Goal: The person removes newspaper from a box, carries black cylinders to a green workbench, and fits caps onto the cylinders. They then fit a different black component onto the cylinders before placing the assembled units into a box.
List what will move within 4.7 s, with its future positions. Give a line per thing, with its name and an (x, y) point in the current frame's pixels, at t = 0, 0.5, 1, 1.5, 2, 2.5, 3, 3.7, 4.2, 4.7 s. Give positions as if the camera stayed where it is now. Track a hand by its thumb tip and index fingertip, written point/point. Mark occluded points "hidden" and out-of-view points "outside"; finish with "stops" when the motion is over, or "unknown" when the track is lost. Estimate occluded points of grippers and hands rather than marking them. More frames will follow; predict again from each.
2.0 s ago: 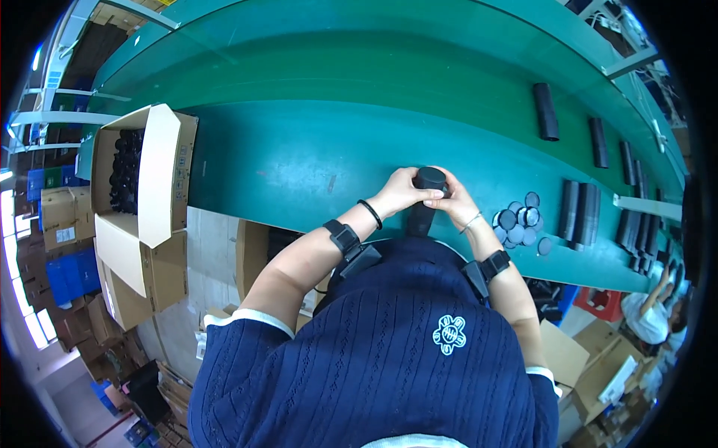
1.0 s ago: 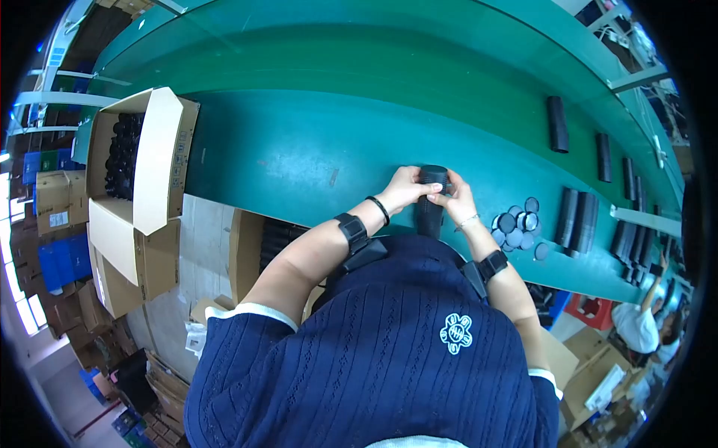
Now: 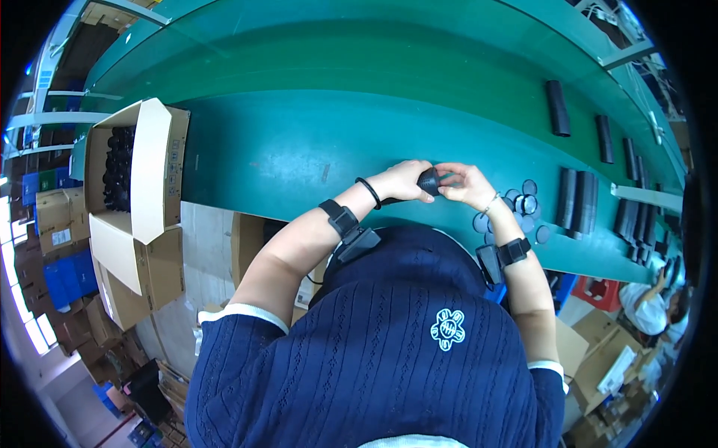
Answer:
black cylinder tube: (413, 187) (414, 201) (412, 200) (416, 176) (414, 176) (431, 190) (433, 176) (417, 179) (422, 182) (430, 175)
round black cap: (431, 180) (426, 197) (442, 190) (481, 174) stops
round black cap: hidden hidden (531, 204) (526, 208) (530, 187) (467, 172) (449, 179) (451, 202) (451, 208) (451, 176)
left hand: (432, 203)/(430, 177) (424, 219)/(425, 198) (434, 212)/(433, 188) (431, 187)/(432, 154) (431, 186)/(432, 150) (441, 208)/(457, 173) (435, 200)/(445, 161) (423, 204)/(436, 171) (422, 204)/(439, 175) (438, 205)/(442, 161)
right hand: (442, 191)/(436, 169) (434, 208)/(433, 196) (449, 186)/(443, 178) (533, 202)/(537, 204) (533, 186)/(535, 182) (472, 182)/(457, 156) (453, 200)/(451, 162) (457, 218)/(444, 173) (461, 210)/(443, 188) (458, 202)/(447, 164)

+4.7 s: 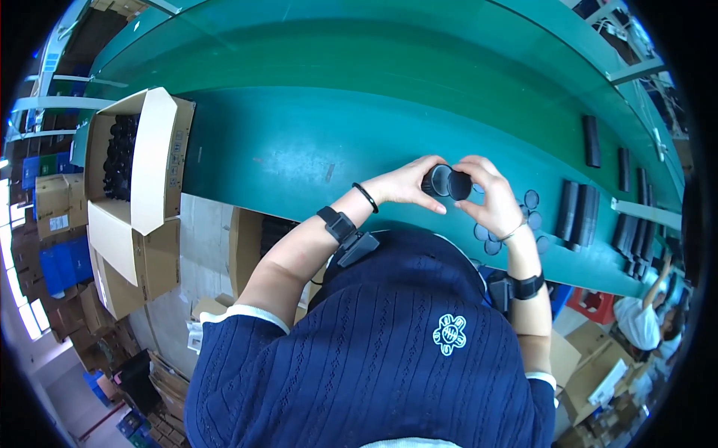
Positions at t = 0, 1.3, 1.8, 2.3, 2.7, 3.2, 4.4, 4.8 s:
black cylinder tube: (436, 181) (429, 180) (477, 185) (456, 180) (436, 168) stops
round black cap: (459, 185) (447, 190) (437, 179) (439, 178) (432, 151) (431, 164) stops
left hand: (443, 212)/(449, 168) (450, 204)/(452, 163) (439, 194)/(438, 147) (440, 194)/(438, 155) (429, 146)/(429, 139) (434, 178)/(430, 143) (442, 187)/(433, 152) (438, 176)/(434, 159)
right hand: (463, 210)/(455, 172) (450, 186)/(446, 166) (428, 173)/(419, 166) (442, 175)/(430, 161) (441, 146)/(429, 144) (443, 158)/(432, 155) (450, 161)/(440, 149) (445, 169)/(433, 153)

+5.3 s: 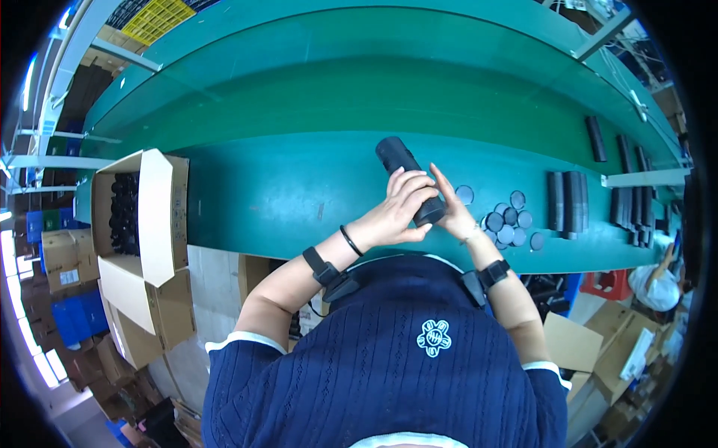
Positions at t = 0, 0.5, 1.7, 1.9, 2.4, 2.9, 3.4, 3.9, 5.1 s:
black cylinder tube: (409, 179) (509, 115) (546, 119) stops
black capped cylinder: (555, 202) (555, 202) (404, 194) (403, 193) (401, 201) (400, 202) (400, 204) (449, 127) (489, 101)
black capped cylinder: (571, 202) (571, 202) (571, 202) (571, 202) (571, 202) (571, 202) (571, 202) (571, 202) (453, 178)
left hand: (428, 227)/(436, 192) (385, 175)/(390, 171) (415, 214)/(410, 176) (410, 210)/(408, 173) (406, 207)/(406, 183) (410, 208)/(409, 186) (379, 175)/(397, 180) (360, 169)/(372, 168) (393, 173)/(394, 168)
right hand: (425, 213)/(433, 168) (499, 134)/(521, 125) (439, 187)/(428, 174) (425, 184)/(414, 171) (413, 199)/(404, 184) (411, 196)/(403, 183) (416, 227)/(411, 188) (451, 149)/(461, 126) (445, 202)/(459, 175)

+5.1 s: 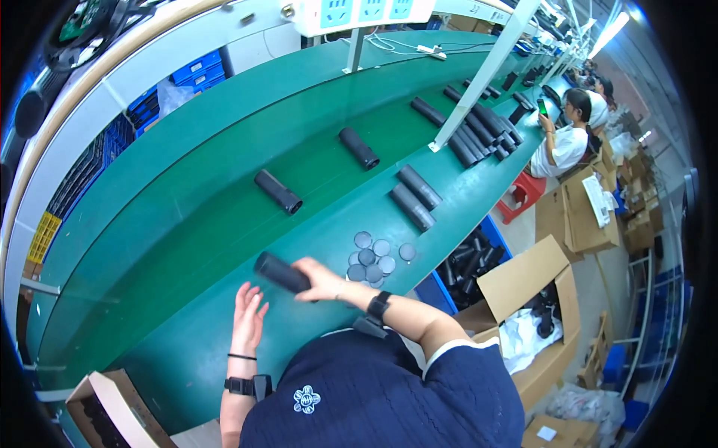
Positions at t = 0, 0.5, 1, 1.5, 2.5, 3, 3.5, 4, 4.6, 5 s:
black capped cylinder: (284, 274) (269, 300) (255, 305) (257, 295) (267, 297) (311, 162) stops
black capped cylinder: (412, 207) (412, 207) (412, 207) (412, 207) (412, 207) (412, 207) (379, 210) (259, 308) (250, 305) (248, 303)
left hand: (253, 294)/(254, 289) (293, 305)/(271, 282) (248, 292)/(259, 282) (263, 292)/(259, 276) (253, 289)/(241, 275) (242, 301)/(246, 295) (270, 284)/(275, 277) (291, 311)/(271, 285) (279, 302)/(269, 284) (291, 321)/(281, 296)
right hand: (309, 285)/(308, 256) (284, 287)/(273, 280) (268, 287)/(260, 284) (269, 283)/(257, 276) (297, 308)/(277, 274) (323, 195)/(318, 177) (387, 227)/(392, 204) (292, 285)/(281, 280) (277, 290)/(267, 286) (299, 306)/(275, 278)

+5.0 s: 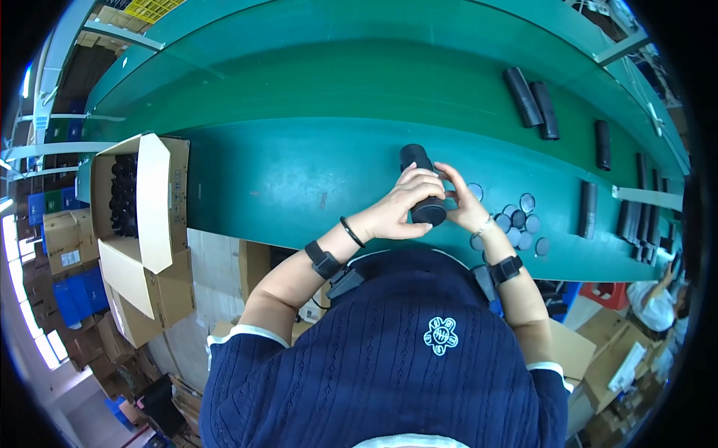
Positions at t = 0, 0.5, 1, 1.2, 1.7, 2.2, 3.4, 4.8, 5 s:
black capped cylinder: (423, 184) (459, 86) (491, 84) stops
black capped cylinder: (587, 209) (587, 209) (587, 202) (562, 189) (418, 186) (413, 193) (406, 172) (456, 102) (456, 102)
left hand: (429, 226)/(441, 196) (374, 153)/(383, 148) (368, 161)/(374, 159) (404, 161)/(410, 157) (427, 207)/(429, 167) (433, 215)/(429, 173) (390, 149)/(399, 140) (505, 295)/(504, 296) (525, 332)/(524, 334)
right hand: (435, 212)/(434, 167) (458, 112)/(476, 95) (576, 217)/(593, 212) (547, 217)/(565, 200) (447, 179)/(436, 159) (433, 188)/(421, 179) (412, 206)/(415, 161) (473, 400)/(476, 398) (465, 394)/(471, 390)

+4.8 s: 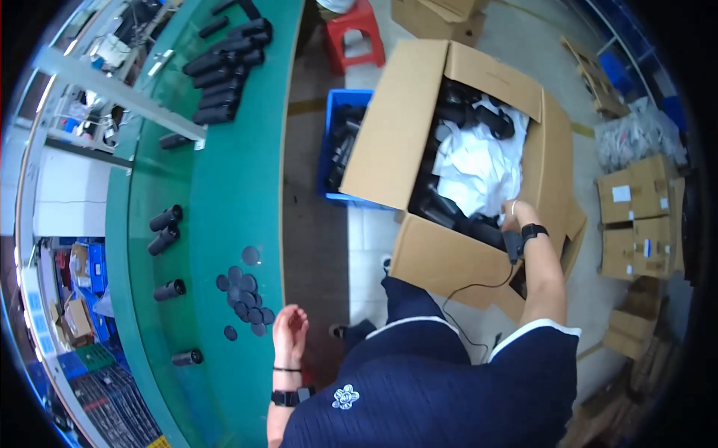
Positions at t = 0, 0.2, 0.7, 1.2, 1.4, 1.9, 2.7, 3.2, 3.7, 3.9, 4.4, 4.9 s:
black cylinder assembly with ring collar: (482, 232) (481, 233) (491, 220) (312, 278) (258, 319) (224, 362) (229, 360) (209, 381) (191, 398) (188, 387) stops
left hand: (291, 308)/(295, 306) (330, 267)/(336, 265) (435, 240)/(427, 205) (319, 323)/(288, 261) (262, 356)/(261, 303) (237, 367)/(223, 344) (217, 367)/(217, 353) (199, 389)/(201, 370) (192, 390)/(195, 402) (206, 392)/(209, 407) (276, 283)/(276, 279) (327, 260)/(328, 258)
right hand: (504, 229)/(506, 218) (493, 248)/(494, 229) (524, 230)/(508, 205) (324, 290)/(291, 244) (246, 326)/(221, 294) (207, 364)/(194, 352) (247, 373)/(224, 362) (243, 364)/(233, 360) (275, 313)/(269, 305) (334, 262)/(330, 254) (514, 195)/(512, 186) (493, 251)/(497, 231)

